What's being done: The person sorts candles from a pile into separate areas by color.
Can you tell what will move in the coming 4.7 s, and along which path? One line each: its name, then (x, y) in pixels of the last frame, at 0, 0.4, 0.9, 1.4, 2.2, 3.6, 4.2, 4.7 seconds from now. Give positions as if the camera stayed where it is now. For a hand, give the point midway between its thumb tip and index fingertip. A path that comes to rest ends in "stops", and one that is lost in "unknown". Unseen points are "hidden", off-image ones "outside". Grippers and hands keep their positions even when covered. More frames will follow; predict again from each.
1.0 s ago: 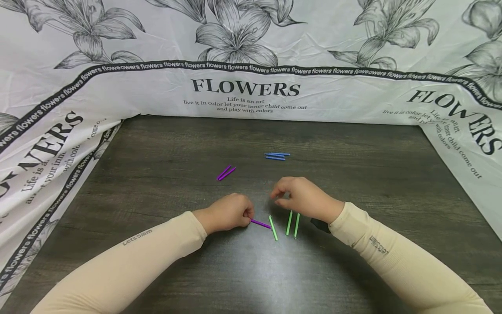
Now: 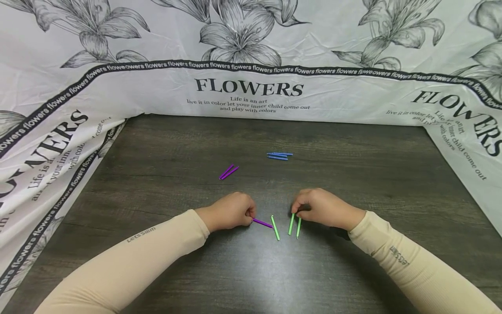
purple candle: (263, 223) (263, 223) (262, 224) (261, 224) (252, 211) (223, 170) stops
left hand: (247, 222) (247, 222) (247, 222) (246, 222) (239, 211) (210, 177) stops

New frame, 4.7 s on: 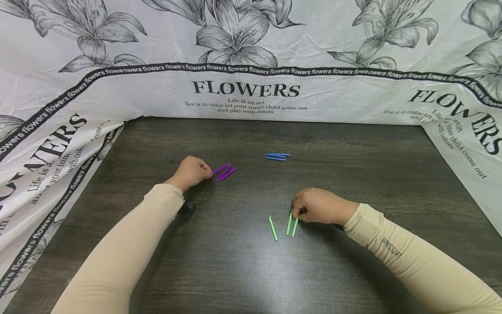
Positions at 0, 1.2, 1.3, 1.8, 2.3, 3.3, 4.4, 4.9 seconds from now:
left hand: (207, 175) (209, 177) (209, 177) (211, 177) (211, 175) (244, 186) (269, 216) (268, 221)

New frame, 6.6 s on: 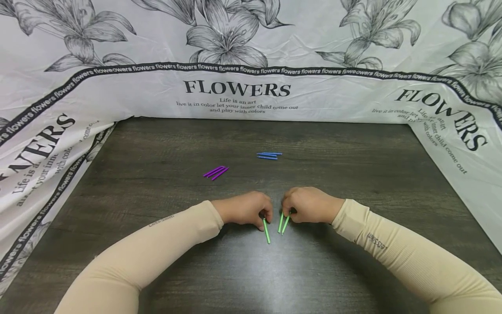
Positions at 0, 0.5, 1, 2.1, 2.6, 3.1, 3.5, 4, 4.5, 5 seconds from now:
green candle: (285, 222) (285, 222) (285, 222) (294, 210) (309, 182) (318, 173) (325, 167) (326, 168) (326, 171) (325, 172)
right hand: (289, 218) (289, 218) (291, 218) (303, 212) (316, 190) (325, 180) (330, 175) (331, 175) (330, 177) (328, 179)

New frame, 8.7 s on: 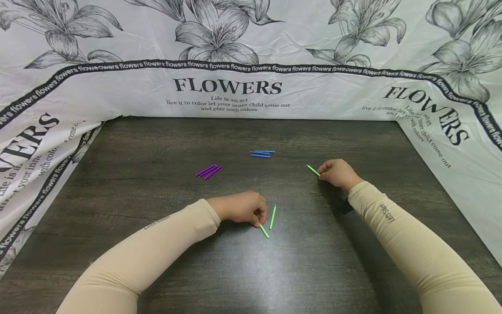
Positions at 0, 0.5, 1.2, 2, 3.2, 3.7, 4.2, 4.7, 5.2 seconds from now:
green candle: (263, 229) (263, 228) (264, 228) (273, 208) (284, 182) (288, 178) (291, 176) (295, 175) (305, 175)
left hand: (258, 228) (258, 228) (259, 227) (266, 207) (277, 182) (281, 179) (285, 177) (290, 175) (298, 174)

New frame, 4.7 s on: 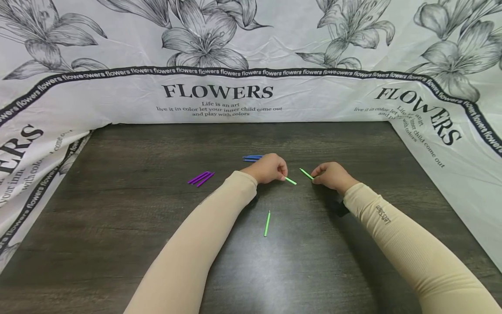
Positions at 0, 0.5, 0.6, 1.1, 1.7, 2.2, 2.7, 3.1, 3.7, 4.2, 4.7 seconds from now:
green candle: (289, 180) (298, 179) (299, 179) (301, 179) stops
left hand: (283, 179) (292, 178) (293, 178) (295, 178) (297, 177) (298, 175) (298, 174) (299, 174) (299, 174) (297, 168) (289, 166)

